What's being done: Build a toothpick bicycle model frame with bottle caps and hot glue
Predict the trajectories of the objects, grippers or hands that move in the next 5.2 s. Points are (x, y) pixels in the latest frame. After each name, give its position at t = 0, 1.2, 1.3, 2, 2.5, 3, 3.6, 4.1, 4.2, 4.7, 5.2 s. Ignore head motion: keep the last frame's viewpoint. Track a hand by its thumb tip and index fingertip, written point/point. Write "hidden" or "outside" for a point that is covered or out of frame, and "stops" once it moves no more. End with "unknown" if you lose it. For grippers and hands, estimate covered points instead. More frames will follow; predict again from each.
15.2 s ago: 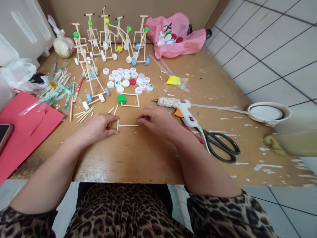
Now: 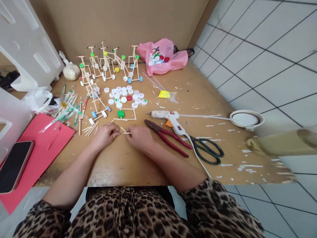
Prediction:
short wooden stick: (123, 130) (123, 130) (123, 130) (123, 130) (123, 130) (117, 135) stops
left hand: (117, 132)/(118, 133) (107, 122)/(107, 124) (110, 126)/(111, 127) (116, 131)/(118, 135) (117, 132)/(116, 123) (118, 139)/(115, 130) (118, 141)/(120, 131) stops

